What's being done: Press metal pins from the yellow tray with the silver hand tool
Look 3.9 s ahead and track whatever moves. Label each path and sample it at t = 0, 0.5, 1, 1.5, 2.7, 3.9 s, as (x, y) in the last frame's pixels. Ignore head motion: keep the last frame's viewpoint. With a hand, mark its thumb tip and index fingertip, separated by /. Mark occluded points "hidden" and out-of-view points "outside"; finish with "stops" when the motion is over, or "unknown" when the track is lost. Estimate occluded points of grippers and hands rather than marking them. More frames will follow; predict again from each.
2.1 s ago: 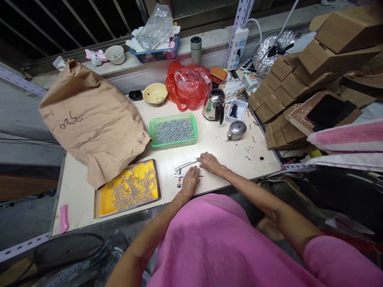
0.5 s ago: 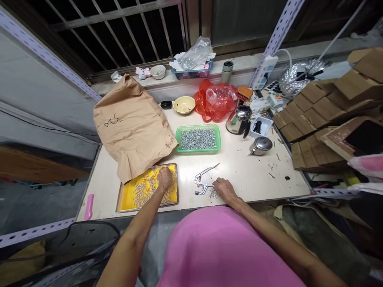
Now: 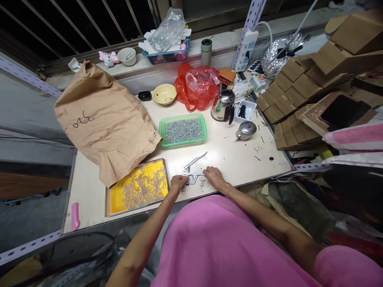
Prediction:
left hand: (189, 178)/(188, 182) (190, 179)/(188, 182) (191, 181)/(188, 185) (193, 182)/(187, 186) (194, 182)/(188, 186) (202, 172)/(202, 169)
right hand: (207, 175)/(205, 175) (208, 174)/(206, 176) (209, 174)/(206, 175) (209, 174)/(206, 175) (205, 176)/(198, 159) (206, 171)/(206, 167)

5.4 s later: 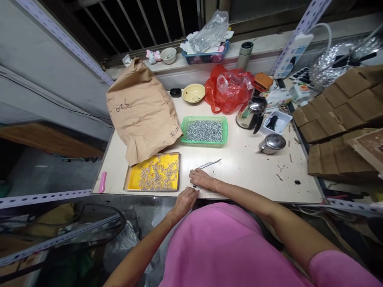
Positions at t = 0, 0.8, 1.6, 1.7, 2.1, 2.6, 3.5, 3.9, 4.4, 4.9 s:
left hand: (196, 195)/(200, 193) (171, 162)/(173, 166) (201, 176)/(197, 180) (201, 176)/(198, 180) (201, 178)/(199, 182) (201, 179)/(197, 182) (202, 179)/(198, 183) (200, 178)/(198, 183) (211, 171)/(214, 163) (214, 168)/(212, 167)
right hand: (194, 182)/(195, 183) (207, 170)/(204, 168) (220, 174)/(214, 174) (220, 174)/(215, 174) (219, 174)/(214, 173) (214, 177)/(212, 163) (216, 173)/(211, 159) (215, 171)/(213, 163) (216, 171)/(213, 162) (216, 167)/(216, 166)

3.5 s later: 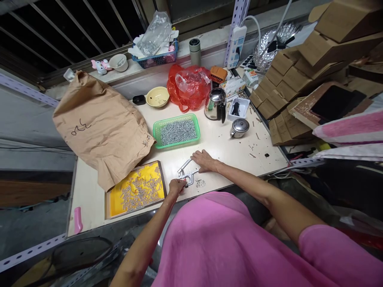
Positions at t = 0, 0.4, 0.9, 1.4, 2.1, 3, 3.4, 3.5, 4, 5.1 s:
left hand: (188, 181)/(185, 186) (186, 181)/(185, 186) (194, 171)/(195, 162) (197, 167)/(195, 166) (196, 173)/(197, 165) (193, 196)/(197, 191) (150, 186)/(153, 185) (148, 182)/(150, 182) (143, 179)/(145, 181) (181, 179)/(179, 185)
right hand: (199, 171)/(192, 159) (198, 169)/(195, 163) (199, 169)/(194, 161) (198, 165)/(198, 164) (201, 168)/(196, 160) (179, 181)/(181, 182) (180, 183)/(183, 183) (180, 182)/(182, 183) (169, 172)/(169, 173) (200, 174)/(199, 175)

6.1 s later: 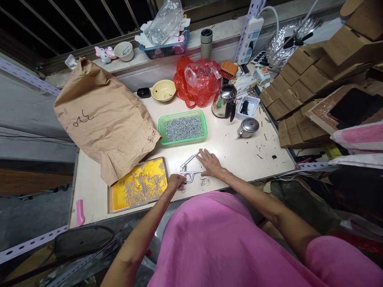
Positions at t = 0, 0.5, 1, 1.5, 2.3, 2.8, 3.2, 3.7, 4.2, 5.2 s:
left hand: (187, 178)/(185, 181) (186, 178)/(185, 181) (190, 179)/(186, 183) (189, 178)/(188, 178) (199, 172)/(200, 171) (197, 170)/(199, 167) (204, 182)/(210, 176) (190, 197)/(194, 194) (150, 182)/(153, 184) (149, 187)/(151, 189)
right hand: (203, 175)/(197, 158) (202, 173)/(196, 158) (203, 177)/(196, 157) (203, 173)/(201, 165) (204, 170)/(201, 170) (203, 169)/(201, 165) (204, 156)/(201, 157) (185, 183)/(186, 184) (182, 141)/(179, 137) (154, 183)/(154, 184)

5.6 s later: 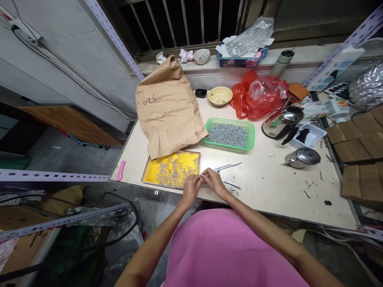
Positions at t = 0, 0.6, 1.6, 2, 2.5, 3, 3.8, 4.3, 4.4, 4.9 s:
left hand: (201, 179)/(202, 177) (217, 182)/(219, 182) unknown
right hand: (203, 176)/(203, 176) (221, 179)/(218, 175) (240, 183)/(238, 184) (239, 184)/(237, 181) (234, 182)/(234, 161) (233, 180)/(235, 170) (238, 178)/(236, 176) (238, 174)/(236, 175) (238, 174)/(236, 173) (241, 167)/(237, 167)

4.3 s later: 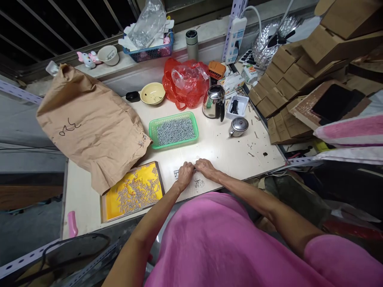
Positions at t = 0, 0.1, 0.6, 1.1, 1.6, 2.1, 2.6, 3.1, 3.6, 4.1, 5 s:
silver hand press pliers: (186, 171) (186, 172) (185, 175) (184, 176) (179, 177) (183, 180) (185, 177) stops
left hand: (195, 170)/(194, 170) (195, 171)/(194, 169) (203, 190)/(203, 177) (203, 196)/(202, 187) (195, 193)/(197, 185) (150, 186)/(154, 186) unknown
right hand: (198, 168)/(197, 169) (197, 169)/(196, 168) (198, 161)/(195, 162) (180, 187)/(181, 187) (166, 177)/(168, 177) (186, 166)/(184, 164) (197, 180)/(197, 181) (201, 179)/(198, 180) (202, 179)/(198, 180) (202, 179)/(198, 180) (194, 179)/(190, 166)

